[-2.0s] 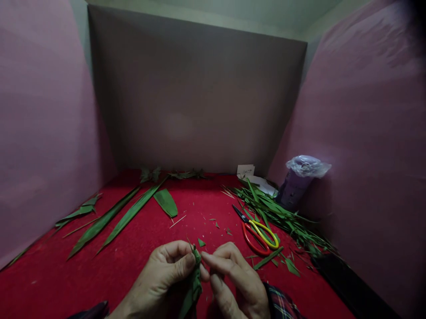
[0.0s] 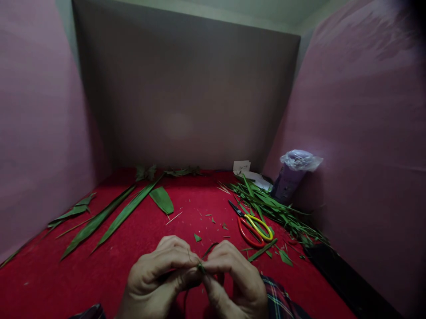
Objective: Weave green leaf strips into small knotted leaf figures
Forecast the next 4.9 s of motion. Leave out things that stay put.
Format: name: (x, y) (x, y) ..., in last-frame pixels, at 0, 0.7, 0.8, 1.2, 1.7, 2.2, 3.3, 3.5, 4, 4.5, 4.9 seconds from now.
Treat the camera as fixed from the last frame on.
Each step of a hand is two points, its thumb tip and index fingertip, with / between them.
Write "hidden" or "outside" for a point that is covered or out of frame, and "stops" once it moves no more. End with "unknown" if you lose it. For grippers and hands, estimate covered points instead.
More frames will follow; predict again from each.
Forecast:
woven green leaf figure: (200, 269) (195, 275) (195, 276) (198, 289) (196, 286) (195, 276) (197, 274) (197, 274) (197, 274) (198, 274) (199, 271)
left hand: (198, 271)/(202, 274) (199, 253)/(194, 266) (200, 255)/(195, 265) (211, 265)/(208, 276) (206, 261)/(202, 267) (201, 255)/(197, 261) (203, 259)/(201, 266) (202, 258)/(200, 265) (203, 259)/(200, 268) (204, 260)/(201, 271) (203, 259)/(204, 271)
right hand: (203, 271)/(202, 273) (206, 255)/(207, 269) (215, 246)/(209, 260) (207, 255)/(207, 262) (209, 259)/(208, 261) (209, 257)/(212, 267) (211, 256)/(212, 267) (211, 257)/(213, 270) (212, 256)/(214, 269) (211, 258)/(213, 269) (209, 255)/(210, 267)

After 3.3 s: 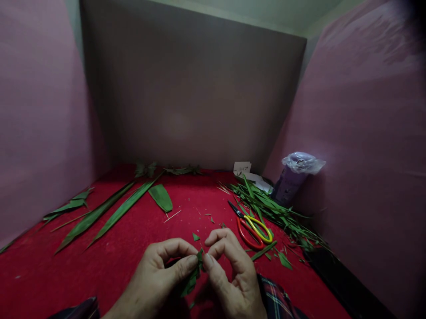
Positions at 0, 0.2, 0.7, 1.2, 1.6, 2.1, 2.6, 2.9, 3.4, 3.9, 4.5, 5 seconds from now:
woven green leaf figure: (195, 273) (195, 273) (195, 273) (196, 273) (197, 270) (198, 267) (200, 272) (200, 279) (197, 275) (186, 264) (187, 267) (191, 267)
left hand: (201, 258)/(199, 266) (201, 257)/(199, 264) (202, 258)/(198, 268) (202, 259)/(199, 270) (202, 258)/(202, 270) (197, 259)/(200, 275) (195, 265)/(198, 280) (193, 273)/(196, 290) (202, 260)/(198, 271) (197, 248)/(192, 257) (197, 249)/(191, 261) (201, 251)/(195, 260)
right hand: (210, 255)/(210, 267) (210, 256)/(212, 269) (211, 256)/(212, 268) (210, 258)/(212, 269) (208, 254)/(209, 267) (203, 254)/(201, 263) (205, 263)/(207, 269) (205, 261)/(206, 266) (208, 233)/(205, 254) (197, 264)/(202, 259) (200, 257)/(204, 266) (203, 254)/(206, 265)

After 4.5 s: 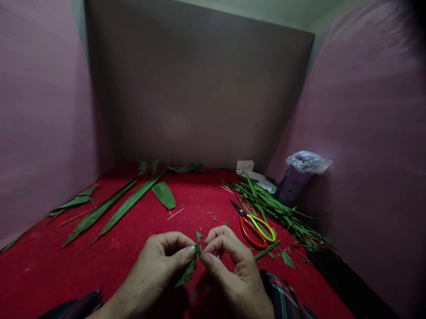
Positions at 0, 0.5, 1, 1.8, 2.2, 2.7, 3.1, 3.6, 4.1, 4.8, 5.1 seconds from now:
woven green leaf figure: (191, 264) (195, 263) (196, 265) (199, 262) (199, 257) (201, 251) (201, 256) (197, 249) (185, 255) (180, 248) (173, 237)
red and yellow handled scissors: (254, 225) (254, 225) (254, 225) (254, 225) (254, 225) (254, 225) (254, 225) (254, 225) (245, 221) (219, 233) (221, 248)
left hand: (201, 246)/(194, 258) (204, 249)/(198, 257) (206, 252)/(201, 260) (202, 254)/(204, 264) (198, 254)/(202, 267) (184, 262)/(200, 253) (186, 275)/(202, 259) (191, 253)/(198, 253) (193, 238)/(190, 243) (190, 231)/(187, 238) (182, 220)/(179, 227)
right hand: (204, 255)/(207, 263) (207, 251)/(210, 262) (208, 250)/(212, 264) (209, 250)/(210, 261) (208, 249)/(207, 260) (211, 251)/(210, 257) (210, 260)/(207, 264) (222, 231)/(217, 235) (252, 223)/(251, 224) (218, 243)/(214, 222) (219, 253)/(212, 250)

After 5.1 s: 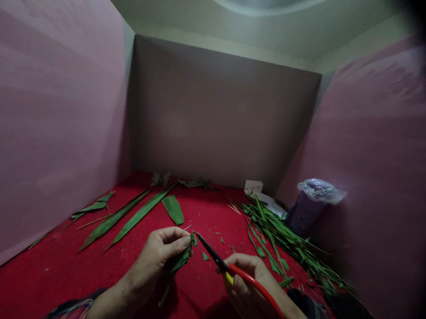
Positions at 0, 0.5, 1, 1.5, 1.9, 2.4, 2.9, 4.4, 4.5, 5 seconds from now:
woven green leaf figure: (186, 253) (186, 253) (186, 252) (182, 248) (165, 233) (165, 228) (189, 264) (207, 272) stops
red and yellow handled scissors: (233, 273) (231, 271) (231, 272) (237, 259) (245, 235) (264, 258) stops
thin wooden toothpick: (186, 228) (186, 228) (186, 228) (186, 228) (186, 228) (178, 230) (219, 261) (218, 276) stops
left hand: (196, 237)/(191, 244) (195, 238)/(190, 246) (195, 238)/(191, 246) (191, 232)/(187, 240) (176, 217)/(171, 216) (166, 207)/(168, 202) (200, 247)/(195, 254) (209, 271)/(210, 283) stops
right hand: (231, 279)/(221, 275) (233, 278)/(223, 275) (230, 280)/(222, 280) (229, 266)/(229, 260) (251, 245)/(247, 245) (182, 235)/(181, 226) (231, 273)/(234, 292) (227, 290)/(219, 292) (227, 289)/(220, 290) (226, 288)/(216, 290)

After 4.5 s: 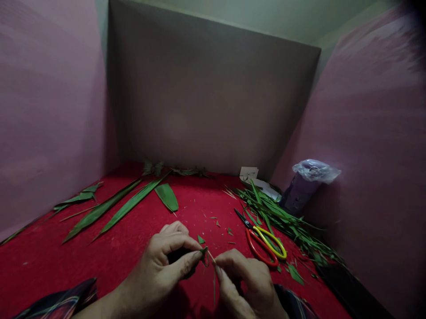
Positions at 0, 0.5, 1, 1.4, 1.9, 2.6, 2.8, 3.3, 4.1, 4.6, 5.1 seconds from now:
woven green leaf figure: (201, 254) (203, 254) (202, 256) (204, 257) (204, 257) (205, 257) (206, 258) (206, 259) (210, 278) (212, 294) (212, 292)
thin wooden toothpick: (212, 257) (209, 257) (207, 257) (208, 258) (206, 261) (208, 259) (206, 260) (206, 262) (212, 271) (216, 258) (217, 252)
left hand: (200, 253)/(203, 264) (199, 252)/(203, 264) (198, 255)/(202, 264) (196, 254)/(203, 264) (194, 258)/(205, 266) (194, 257)/(206, 263) (194, 259)/(206, 264) (195, 258)/(206, 266) (204, 270)/(208, 284) (208, 281)/(210, 302) (206, 281)/(208, 302)
right hand: (222, 269)/(214, 271) (220, 268)/(210, 271) (220, 269)/(210, 268) (220, 267)/(212, 275) (216, 270)/(212, 282) (220, 271)/(216, 273) (220, 272)/(212, 274) (220, 272)/(213, 276) (216, 261)/(220, 270) (214, 270)/(222, 280) (213, 261)/(220, 275)

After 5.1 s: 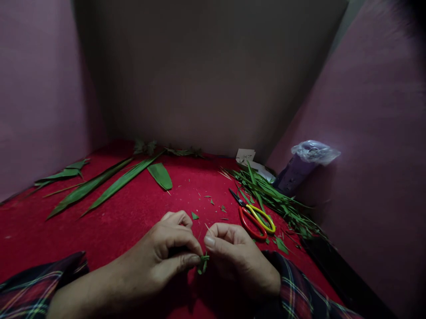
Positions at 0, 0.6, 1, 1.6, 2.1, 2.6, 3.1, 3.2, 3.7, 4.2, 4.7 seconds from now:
woven green leaf figure: (202, 262) (201, 263) (201, 258) (203, 255) (202, 253) (203, 252) (202, 253) (202, 254) (201, 251) stops
thin wooden toothpick: (207, 228) (209, 228) (211, 226) (212, 226) (213, 225) (214, 225) (215, 223) (215, 223) (214, 224) (209, 231) (202, 229)
left hand: (197, 253)/(198, 271) (194, 254)/(196, 269) (198, 253)/(195, 266) (202, 261)/(199, 262) (203, 258)/(199, 264) (202, 254)/(197, 262) (199, 264)/(203, 262) (199, 262)/(202, 263) (200, 258)/(199, 262) (199, 254)/(195, 261) (199, 256)/(200, 256)

